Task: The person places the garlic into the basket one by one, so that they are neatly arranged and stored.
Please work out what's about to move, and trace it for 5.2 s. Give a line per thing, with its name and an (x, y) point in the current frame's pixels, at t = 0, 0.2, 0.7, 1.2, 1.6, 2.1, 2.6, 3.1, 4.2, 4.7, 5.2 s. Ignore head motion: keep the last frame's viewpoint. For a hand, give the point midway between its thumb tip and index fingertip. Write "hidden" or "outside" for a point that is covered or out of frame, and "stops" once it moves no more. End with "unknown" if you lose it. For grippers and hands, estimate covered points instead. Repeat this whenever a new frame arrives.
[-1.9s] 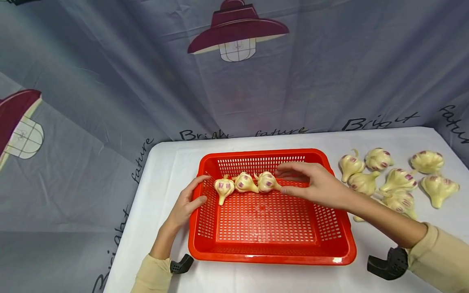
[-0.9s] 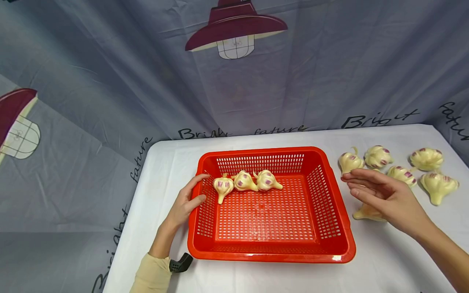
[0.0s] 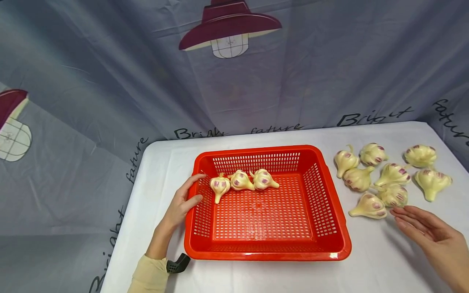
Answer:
garlic bulb with purple marks: (432, 182) (432, 182) (432, 182) (432, 182) (432, 182) (432, 180) (439, 183) (447, 181) (379, 153) (328, 158) (297, 167)
right hand: (407, 212) (417, 218) (450, 217) (453, 196) (450, 184) (439, 173) (441, 177) (446, 176) (379, 153) (327, 160) (295, 170)

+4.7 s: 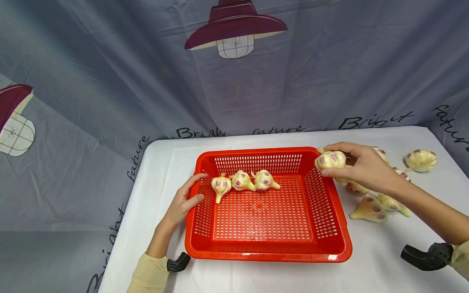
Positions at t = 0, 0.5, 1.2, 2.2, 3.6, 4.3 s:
garlic bulb with purple marks: (331, 160) (299, 169) (285, 179) (291, 184) stops
right hand: (329, 162) (297, 172) (285, 182) (291, 179) (378, 183) (424, 206)

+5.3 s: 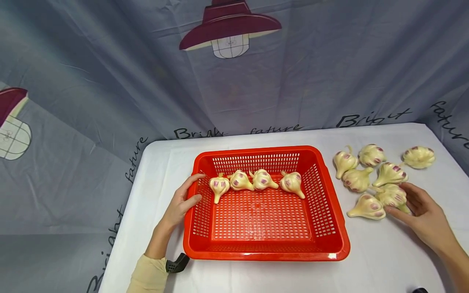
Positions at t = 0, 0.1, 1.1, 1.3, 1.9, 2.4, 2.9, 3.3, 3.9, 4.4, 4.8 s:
garlic bulb with purple marks: (392, 196) (392, 196) (399, 198) (404, 196) (391, 186) (361, 175) (326, 170) (302, 174) (266, 181) (246, 198) (233, 202)
right hand: (400, 193) (397, 192) (401, 196) (406, 195) (393, 187) (366, 175) (331, 170) (307, 174) (270, 184) (250, 200) (235, 206)

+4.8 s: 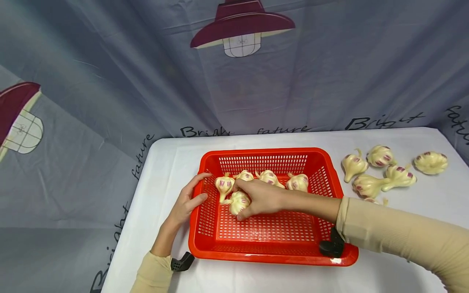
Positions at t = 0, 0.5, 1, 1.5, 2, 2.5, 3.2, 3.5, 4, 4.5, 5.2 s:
garlic bulb with purple marks: (374, 201) (374, 201) (374, 201) (374, 201) (374, 201) (374, 201) (374, 201) (374, 201) (374, 201) (374, 201) (370, 211)
right hand: (241, 207) (234, 208) (237, 205) (258, 191) (286, 174) (337, 173) (402, 198) (404, 207) (391, 212) (379, 208) (366, 209)

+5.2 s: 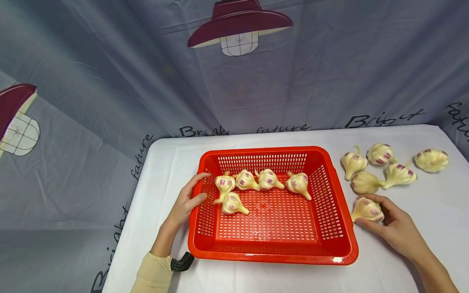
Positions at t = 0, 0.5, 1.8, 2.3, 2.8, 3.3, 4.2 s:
garlic bulb with purple marks: (368, 210) (386, 201) (326, 190) (299, 191) (271, 197) (253, 207) (252, 205)
right hand: (366, 208) (386, 202) (327, 191) (296, 195) (270, 202) (257, 210) (249, 202)

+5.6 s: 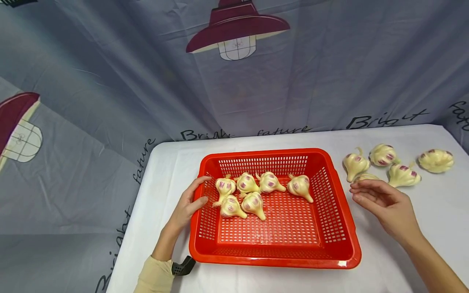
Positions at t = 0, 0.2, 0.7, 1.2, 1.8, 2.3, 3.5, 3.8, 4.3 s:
garlic bulb with purple marks: (366, 178) (366, 178) (366, 178) (366, 178) (366, 185) (368, 188) (346, 183) (321, 188) (293, 199)
right hand: (362, 192) (379, 203) (391, 201) (383, 187) (372, 184) (374, 187) (355, 181) (331, 187) (302, 199)

